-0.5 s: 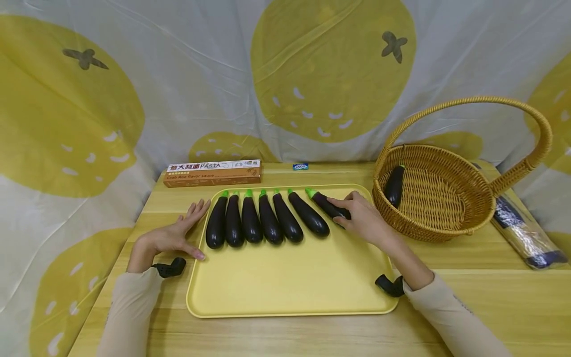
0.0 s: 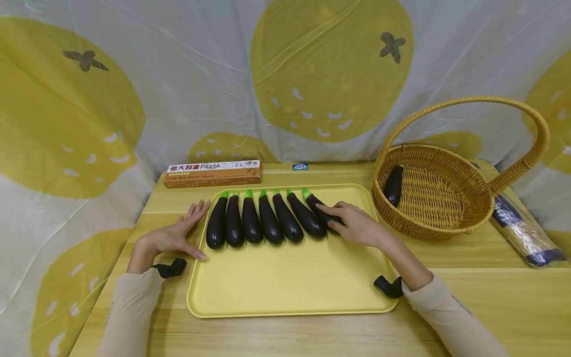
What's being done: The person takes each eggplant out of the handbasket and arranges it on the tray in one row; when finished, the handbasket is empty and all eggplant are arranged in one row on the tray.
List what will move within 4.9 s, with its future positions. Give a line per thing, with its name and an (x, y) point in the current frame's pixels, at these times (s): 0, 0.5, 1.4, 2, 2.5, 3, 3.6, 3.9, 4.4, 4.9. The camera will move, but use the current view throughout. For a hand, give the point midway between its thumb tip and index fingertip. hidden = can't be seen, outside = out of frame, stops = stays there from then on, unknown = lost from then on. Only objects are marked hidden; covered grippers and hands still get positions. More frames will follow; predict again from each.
dark purple eggplant with green stem: (393, 186) (393, 186) (393, 186) (393, 186) (394, 186) (403, 192) (403, 191) (404, 192) (419, 200) (396, 209)
right hand: (317, 215) (315, 215) (347, 192) (393, 179) (391, 181) (400, 189) (399, 187) (400, 189) (420, 197) (401, 208)

